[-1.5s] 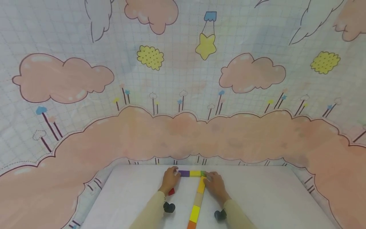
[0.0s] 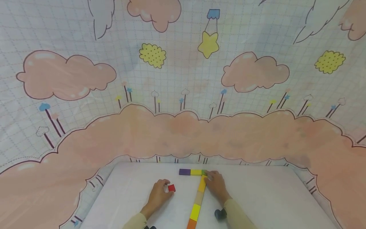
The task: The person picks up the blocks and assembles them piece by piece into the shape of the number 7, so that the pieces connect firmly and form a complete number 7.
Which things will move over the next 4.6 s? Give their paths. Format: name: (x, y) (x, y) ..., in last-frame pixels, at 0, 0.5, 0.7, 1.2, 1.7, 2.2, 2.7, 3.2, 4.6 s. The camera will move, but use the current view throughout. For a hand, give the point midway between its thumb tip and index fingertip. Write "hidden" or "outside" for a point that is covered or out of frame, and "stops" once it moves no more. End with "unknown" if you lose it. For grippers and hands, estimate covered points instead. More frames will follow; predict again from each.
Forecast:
small red block: (172, 188) (172, 188) (171, 186) (171, 181) (171, 177) (172, 173) (173, 172) (175, 172) hidden
left hand: (168, 187) (168, 189) (167, 187) (167, 182) (167, 178) (167, 173) (169, 171) (171, 171) unknown

